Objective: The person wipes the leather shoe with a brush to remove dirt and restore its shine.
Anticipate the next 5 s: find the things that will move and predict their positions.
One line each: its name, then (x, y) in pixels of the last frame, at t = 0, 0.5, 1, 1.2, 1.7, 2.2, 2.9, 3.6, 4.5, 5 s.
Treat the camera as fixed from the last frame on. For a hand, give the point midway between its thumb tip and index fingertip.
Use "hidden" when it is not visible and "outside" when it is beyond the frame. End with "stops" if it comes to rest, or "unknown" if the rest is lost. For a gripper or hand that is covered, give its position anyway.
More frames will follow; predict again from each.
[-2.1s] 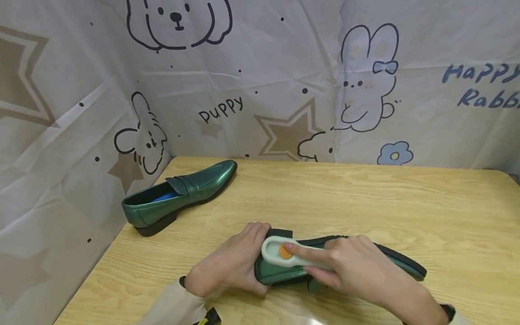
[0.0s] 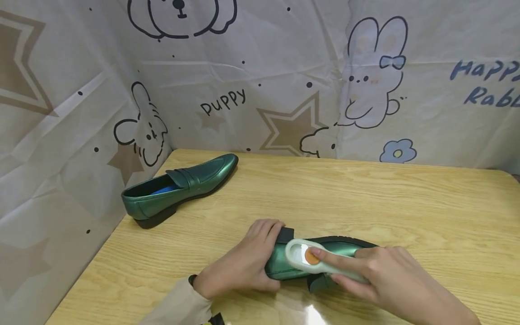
green leather loafer: (333, 255) (335, 256) (329, 268) (335, 252) (329, 268) (338, 251) (327, 268) (331, 262) (330, 260) (321, 259)
pale green shoe brush with orange button: (324, 260) (322, 274) (329, 256) (327, 268) (333, 256) (337, 265) (346, 258) (353, 245) (362, 246) (364, 266)
left hand: (277, 249) (277, 250) (277, 249) (276, 248) (276, 248) (276, 248) (278, 247) (278, 247) (278, 237) (277, 238)
right hand: (312, 265) (315, 269) (317, 261) (317, 265) (322, 261) (329, 262) (339, 255) (343, 247) (350, 251) (356, 264)

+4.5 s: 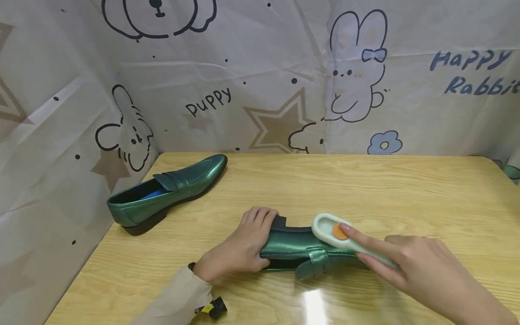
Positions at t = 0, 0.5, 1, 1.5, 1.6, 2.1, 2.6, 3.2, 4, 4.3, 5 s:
green leather loafer: (322, 255) (314, 254) (321, 251) (323, 248) (323, 248) (327, 247) (329, 243) (328, 244) (326, 240) (326, 235) hidden
pale green shoe brush with orange button: (352, 239) (354, 259) (361, 247) (368, 243) (367, 251) (381, 264) (409, 258) (431, 273) (450, 282) (452, 278) hidden
left hand: (270, 236) (269, 236) (270, 233) (270, 234) (270, 234) (270, 232) (269, 226) (269, 225) (270, 220) (269, 217) unknown
right hand: (340, 245) (346, 257) (355, 252) (359, 251) (359, 256) (375, 265) (394, 267) (416, 277) (439, 281) (441, 277) unknown

